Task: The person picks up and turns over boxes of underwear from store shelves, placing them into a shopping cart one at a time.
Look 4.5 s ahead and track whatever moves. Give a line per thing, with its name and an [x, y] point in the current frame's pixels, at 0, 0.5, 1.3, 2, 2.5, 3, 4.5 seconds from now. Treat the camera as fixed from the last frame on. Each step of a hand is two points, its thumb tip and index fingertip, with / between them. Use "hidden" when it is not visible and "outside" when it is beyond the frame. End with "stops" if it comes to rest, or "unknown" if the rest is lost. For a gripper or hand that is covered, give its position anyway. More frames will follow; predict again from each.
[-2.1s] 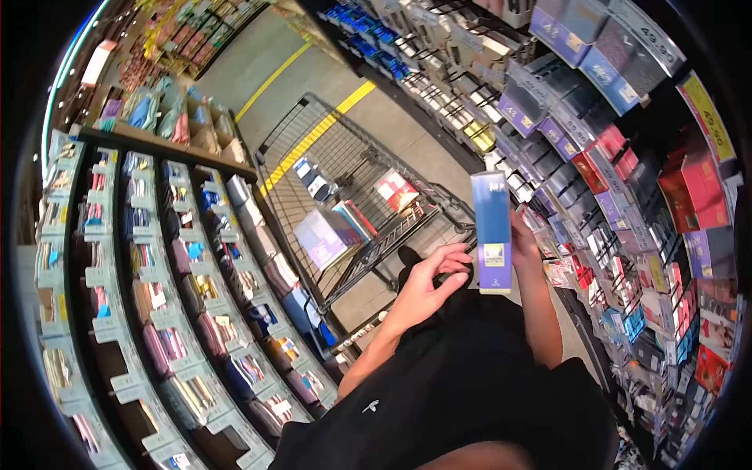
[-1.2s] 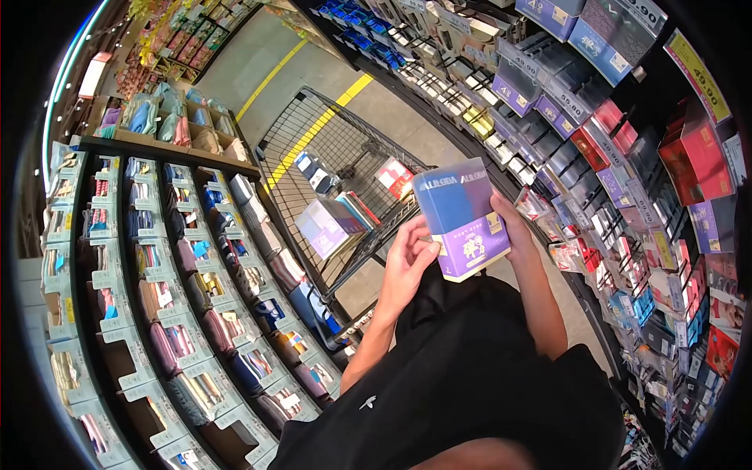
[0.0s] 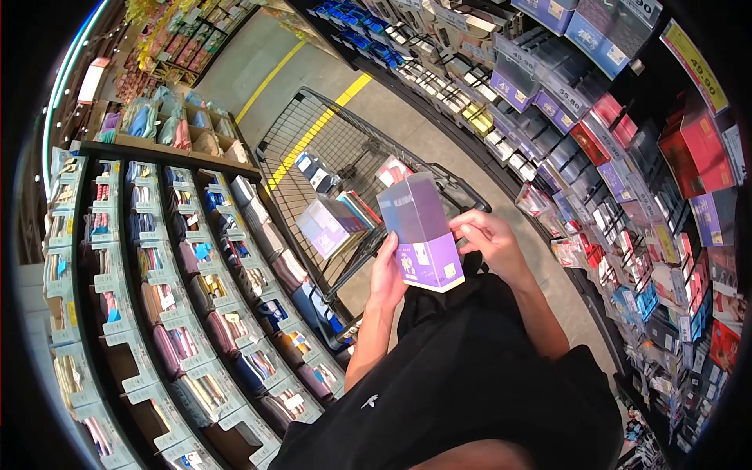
blue and purple ALILODA underwear box: [421, 233] [408, 230] [354, 222] [364, 211] [346, 201] [354, 179] [396, 179]
black wire shopping cart: [349, 196] [349, 196] [349, 196] [349, 196] [349, 196] [349, 196] [344, 168]
left hand: [393, 234]/[409, 224] [382, 237]/[391, 222] [343, 232]/[339, 218] [353, 219]/[348, 209] [337, 207]/[334, 204] [354, 176]/[345, 183] [391, 183]/[388, 187]
right hand: [463, 228]/[450, 227] [463, 217]/[452, 206] outside outside [446, 206]/[442, 201] [436, 173]/[445, 164] [448, 182]/[459, 182]

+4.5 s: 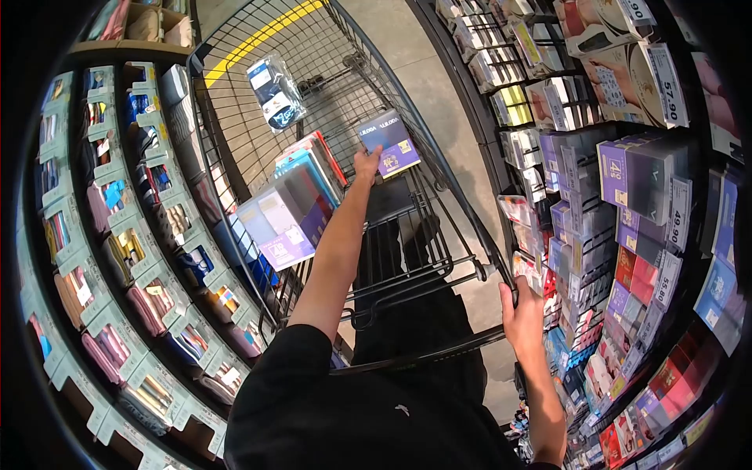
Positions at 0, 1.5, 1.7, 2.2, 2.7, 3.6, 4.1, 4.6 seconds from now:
blue and purple ALILODA underwear box: [388, 145] [411, 191] stops
gray and purple 4-pack underwear box: hidden [633, 186] [633, 186] [633, 186] [631, 185] [611, 236] [560, 378] [475, 440]
black wire shopping cart: [341, 170] [382, 284] [382, 324] [354, 270] [345, 228] [330, 174] [316, 153] [316, 153]
left hand: [379, 148]/[372, 147] [444, 274]/[450, 272] [452, 379]/[456, 370] [447, 385]/[452, 375] [433, 391]/[444, 382] [415, 384]/[433, 381] [430, 411]/[432, 396] [429, 459]/[440, 432]
right hand: [503, 286]/[513, 289] [516, 308]/[520, 300] [547, 281]/[537, 281] [624, 214]/[630, 217] [622, 195]/[635, 199] [613, 258]/[606, 232] [583, 375]/[575, 349] [514, 427]/[492, 397]

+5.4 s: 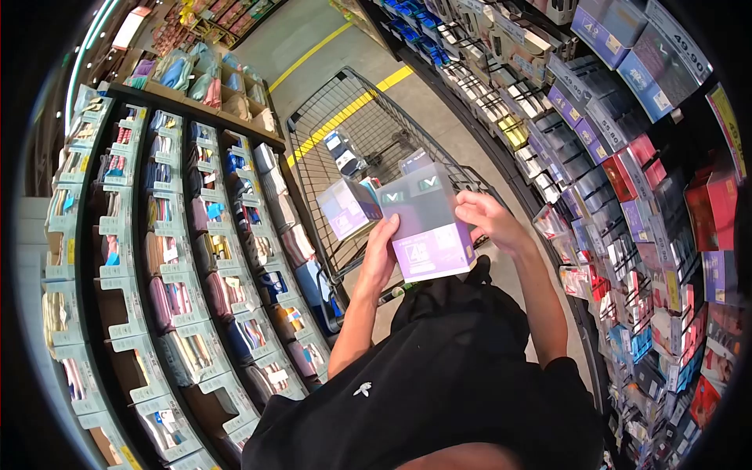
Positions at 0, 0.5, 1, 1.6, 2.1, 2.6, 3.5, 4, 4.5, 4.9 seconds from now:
gray and purple 4-pack underwear box: [425, 223] [423, 226] [418, 225] [420, 208] [380, 166] [405, 161] [414, 160] [416, 157] [413, 156] [400, 144]
left hand: [393, 214]/[407, 210] [390, 214]/[407, 215] [385, 210]/[403, 211] [389, 205]/[400, 203] [360, 173]/[361, 176] [398, 166]/[392, 171] [409, 170]/[406, 176] [409, 169]/[412, 171] [410, 169]/[411, 176] [395, 150]/[392, 159]
right hand: [456, 208]/[454, 215] [450, 224]/[447, 225] [447, 226]/[444, 222] [457, 215]/[451, 209] [488, 184]/[486, 183] [484, 181]/[484, 177] [479, 182]/[478, 176] stops

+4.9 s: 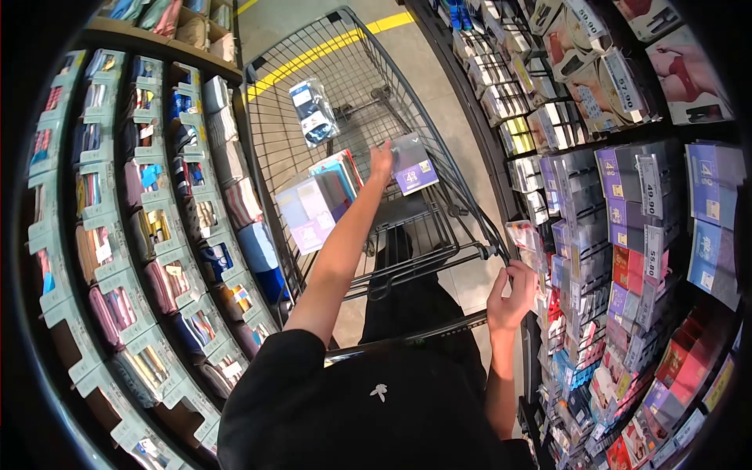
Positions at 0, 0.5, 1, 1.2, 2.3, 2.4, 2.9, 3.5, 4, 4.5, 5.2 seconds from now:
gray and purple 4-pack underwear box: [410, 163] [410, 163] [410, 163] [410, 163] [410, 163] [410, 163] [410, 163] [410, 163] [410, 163] [379, 83] [374, 72]
black wire shopping cart: [355, 161] [354, 166] [349, 152] [345, 138] [318, 82] [319, 80] [322, 76] [323, 73] [328, 69] [330, 73] [331, 76]
left hand: [388, 140]/[380, 147] [265, 317]/[269, 318] [274, 325]/[285, 331] [260, 305]/[272, 313] [218, 217]/[218, 222] [217, 212]/[218, 217] [216, 198]/[219, 206] [324, 39]/[324, 43] [353, 58]/[357, 64] [373, 74]/[376, 83] [370, 64]/[373, 72]
right hand: [505, 271]/[509, 269] [511, 276]/[518, 262] [503, 255]/[510, 247] [494, 232]/[501, 228] [437, 109]/[451, 104] [437, 105]/[451, 99] [434, 97]/[446, 95] [441, 100]/[449, 100] [439, 105]/[444, 107] [446, 110]/[449, 111] [447, 112]/[450, 111]

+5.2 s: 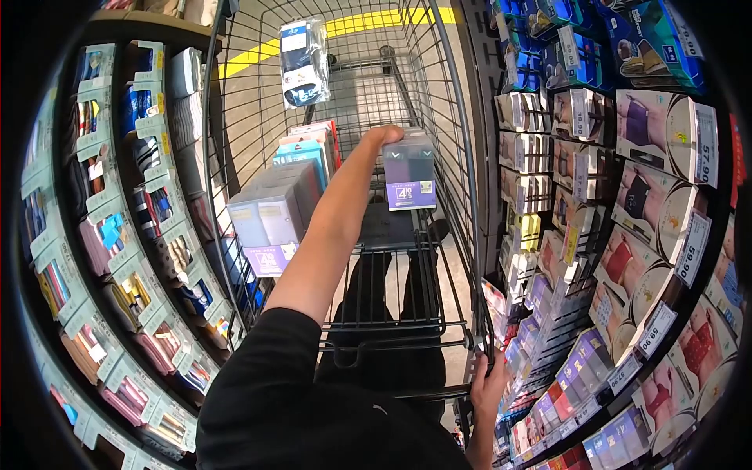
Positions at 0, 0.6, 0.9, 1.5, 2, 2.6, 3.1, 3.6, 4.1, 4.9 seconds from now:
gray and purple 4-pack underwear box: [410, 175] [406, 177] [405, 179] [404, 218] [453, 225] [466, 231] [537, 449] stops
black wire shopping cart: [347, 147] [340, 157] [334, 157] [339, 162] [371, 182] [376, 184] [369, 190] [366, 181] [385, 152] [378, 97]
left hand: [403, 135]/[401, 139] [378, 150]/[391, 162] [376, 162]/[390, 169] [409, 190]/[403, 181] [407, 189]/[398, 183] [405, 183]/[395, 168] [433, 175]/[425, 161] [397, 401]/[404, 398] [447, 394]/[457, 373] [478, 364]/[487, 340]
right hand: [484, 359]/[486, 349] [485, 358]/[489, 350] [486, 358]/[490, 351] [488, 361]/[493, 356] [497, 365]/[504, 359] [500, 362]/[509, 357] [500, 369]/[509, 360] [503, 375]/[508, 365] [535, 337]/[537, 329] [587, 351]/[585, 346]

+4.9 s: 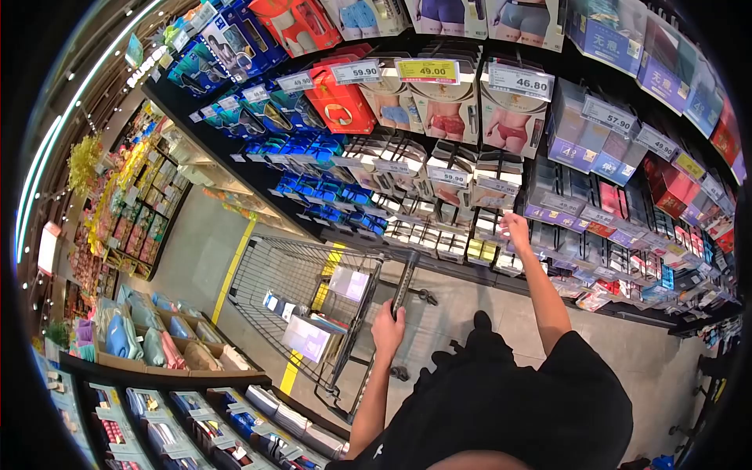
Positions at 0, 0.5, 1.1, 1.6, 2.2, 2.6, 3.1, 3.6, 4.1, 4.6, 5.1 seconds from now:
cream and brown patterned boxer shorts box: [495, 193] [497, 185] [500, 179] [498, 191] [499, 200] [464, 240] [325, 278] [289, 306] [295, 302] [295, 314] [297, 320]
black wire shopping cart: [315, 303] [316, 302] [320, 295] [320, 291] [320, 294] [316, 298] [296, 304] stops
left hand: [401, 308]/[391, 301] [400, 303]/[392, 300] [403, 293]/[399, 296] [402, 293]/[398, 299] [400, 294]/[397, 302] [397, 296]/[393, 299] [317, 305]/[331, 298] [299, 328]/[304, 322] [305, 324]/[311, 320] [306, 334]/[312, 329] [311, 340]/[316, 335]
right hand: [505, 217]/[503, 219] [502, 205]/[517, 193] [507, 207]/[518, 191] [507, 213]/[512, 200] [511, 222]/[508, 209] [486, 251]/[480, 240] [367, 268]/[362, 256] [319, 293]/[315, 278] [330, 294]/[324, 275] [329, 302]/[322, 284] [330, 308]/[322, 291]

